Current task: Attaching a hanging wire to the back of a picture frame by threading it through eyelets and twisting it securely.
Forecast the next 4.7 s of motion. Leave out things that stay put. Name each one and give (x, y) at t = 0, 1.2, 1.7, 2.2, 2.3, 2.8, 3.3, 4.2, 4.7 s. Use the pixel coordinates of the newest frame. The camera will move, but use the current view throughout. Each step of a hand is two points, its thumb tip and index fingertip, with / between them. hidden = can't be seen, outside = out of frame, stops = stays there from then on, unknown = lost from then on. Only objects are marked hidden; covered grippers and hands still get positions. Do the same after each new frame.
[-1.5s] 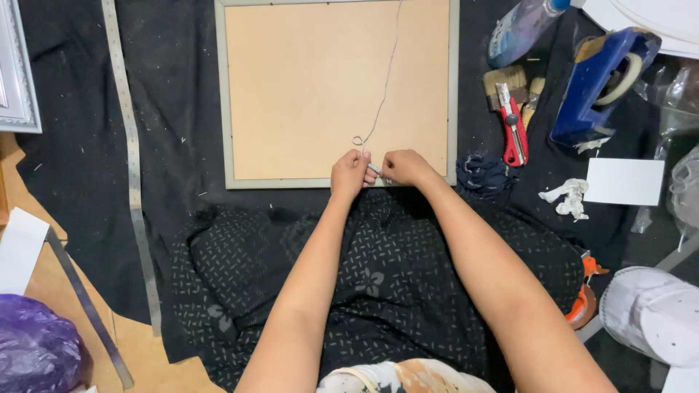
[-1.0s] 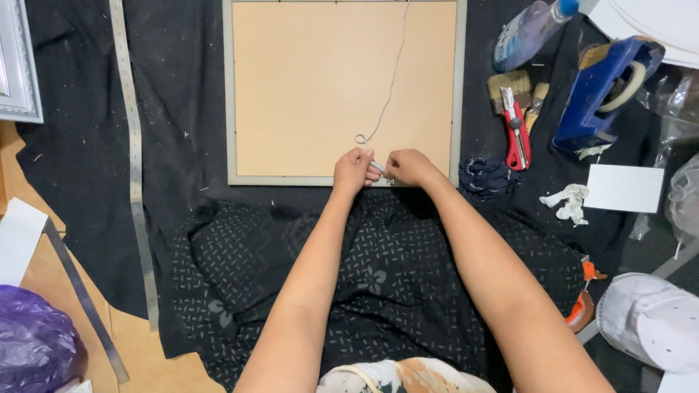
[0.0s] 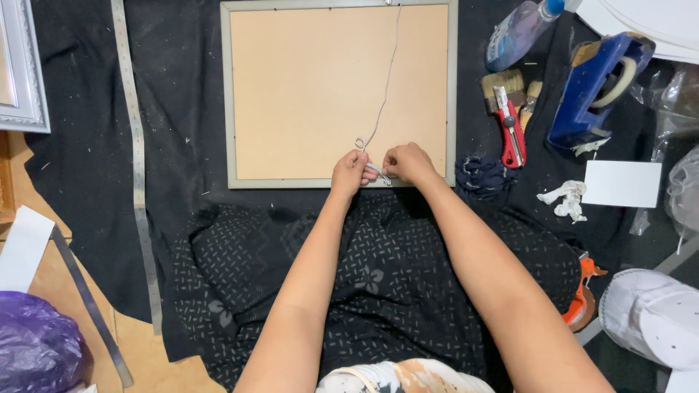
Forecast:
left hand: (363, 154)/(370, 162) (365, 153)/(370, 160) (363, 152)/(370, 159) (380, 168)/(377, 162) (378, 167)/(377, 161) (383, 170)/(377, 161) stops

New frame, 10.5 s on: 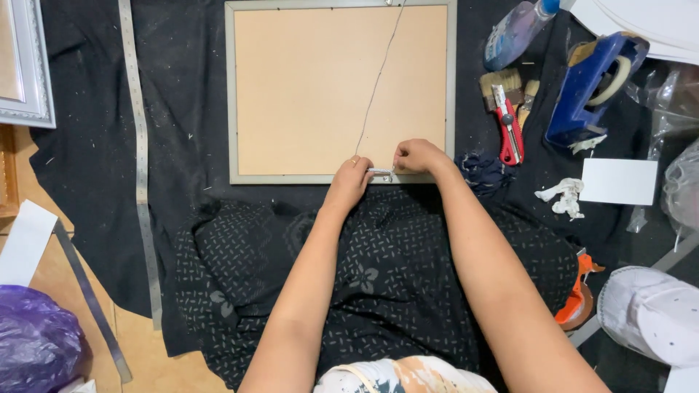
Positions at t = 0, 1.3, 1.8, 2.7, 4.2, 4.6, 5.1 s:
grey picture frame with tan backing: (341, 91) (341, 91) (341, 91) (341, 91) (341, 91) (341, 91) (354, 74)
thin grey hanging wire: (374, 92) (373, 92) (373, 93) (375, 89) (373, 88) (376, 73) (392, 58)
left hand: (371, 174)/(370, 169) (370, 173)/(369, 169) (371, 174)/(370, 169) (365, 167)/(366, 169) (375, 171)/(373, 170) (359, 156)/(356, 142) (348, 154)/(327, 149)
right hand: (400, 167)/(400, 165) (394, 184)/(391, 175) (395, 176)/(398, 174) (371, 168)/(372, 168) (388, 173)/(393, 173) (414, 128)/(418, 126) (454, 140)/(473, 136)

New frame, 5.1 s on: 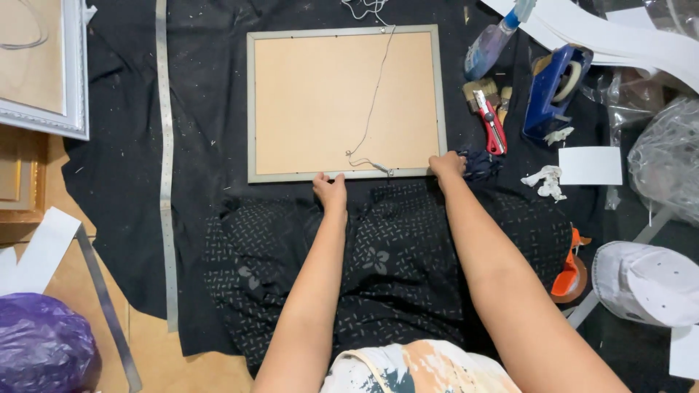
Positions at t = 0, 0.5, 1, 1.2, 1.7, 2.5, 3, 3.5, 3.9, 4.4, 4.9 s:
grey picture frame with tan backing: (346, 103) (338, 112) (343, 113) (343, 110) (349, 106) (320, 115) (305, 151) (308, 192) (332, 157) (393, 119) (406, 104)
left hand: (342, 175)/(322, 173) (335, 178)/(313, 184) (257, 171)/(237, 167) (264, 167)/(240, 163) (274, 166)/(244, 163) (318, 172)/(318, 173) (280, 211)/(271, 209) (270, 248)/(259, 238) (264, 205)/(258, 190) (305, 131)/(303, 121) (315, 119)/(298, 105)
right hand: (434, 159)/(449, 156) (435, 165)/(444, 167) (424, 167)/(443, 166) (426, 159)/(442, 162) (439, 137)/(447, 150) (403, 152)/(397, 159) (435, 115)/(425, 116) (400, 101)/(400, 128) (451, 113)/(437, 135) (504, 133)/(489, 139) (480, 135)/(467, 135)

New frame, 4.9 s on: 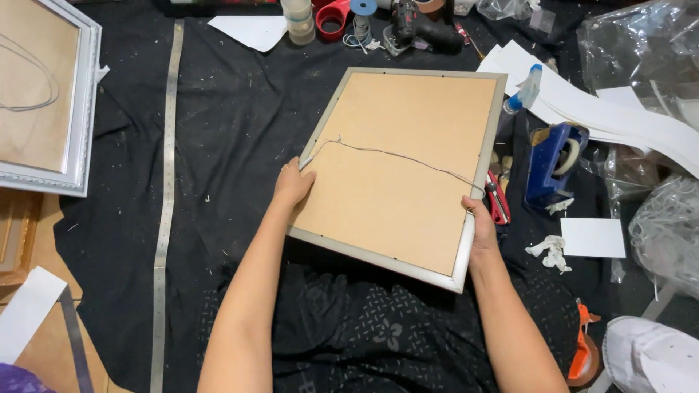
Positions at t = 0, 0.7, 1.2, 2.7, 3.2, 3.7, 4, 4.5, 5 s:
grey picture frame with tan backing: (402, 166) (405, 237) outside (392, 234) (372, 218) (365, 183) (367, 183) (354, 279) (354, 279)
thin grey hanging wire: (415, 160) (415, 160) (415, 160) (415, 160) (392, 184) (401, 170) (374, 187) (345, 176) (332, 189)
left hand: (313, 173)/(296, 160) (357, 254)/(347, 257) (323, 256)/(310, 257) (314, 219)/(294, 218) (307, 228)/(300, 232) (309, 207)/(298, 220) (313, 204)/(302, 212) (384, 233)/(388, 220) (359, 204)/(371, 210)
right hand: (469, 197)/(456, 196) (451, 194)/(451, 200) (432, 229)/(431, 244) (468, 193)/(467, 194) (447, 202)/(439, 218) (450, 206)/(452, 194) (409, 224)/(410, 223) (356, 220)/(353, 217) (399, 220)/(393, 209)

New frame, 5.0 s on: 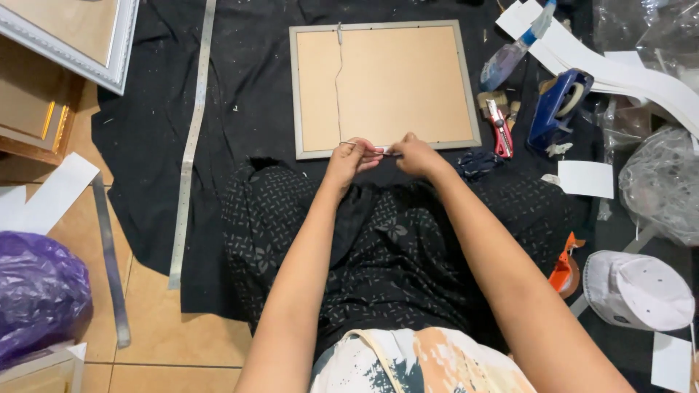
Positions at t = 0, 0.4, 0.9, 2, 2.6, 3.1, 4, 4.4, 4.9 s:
grey picture frame with tan backing: (382, 87) (382, 87) (382, 87) (382, 87) (382, 87) (382, 87) (347, 99) (356, 132) (362, 169)
thin grey hanging wire: (340, 120) (349, 129) (398, 77) (329, 135) (313, 137) (303, 135) (319, 139) (323, 144) (328, 147)
left hand: (362, 138)/(372, 147) (369, 122)/(382, 135) (350, 61)/(369, 66) (325, 197)/(323, 191) (338, 199)/(330, 192) (332, 192)/(332, 186) (343, 188)/(341, 181) (347, 206)/(343, 199) (351, 232)/(350, 224)
right hand: (397, 162)/(392, 153) (395, 167)/(397, 171) (391, 180)/(389, 188) (405, 171)/(406, 169) (384, 176)/(388, 175) (355, 185)/(358, 185) (358, 184)/(363, 182) (373, 199)/(373, 198) (359, 226)/(359, 221)

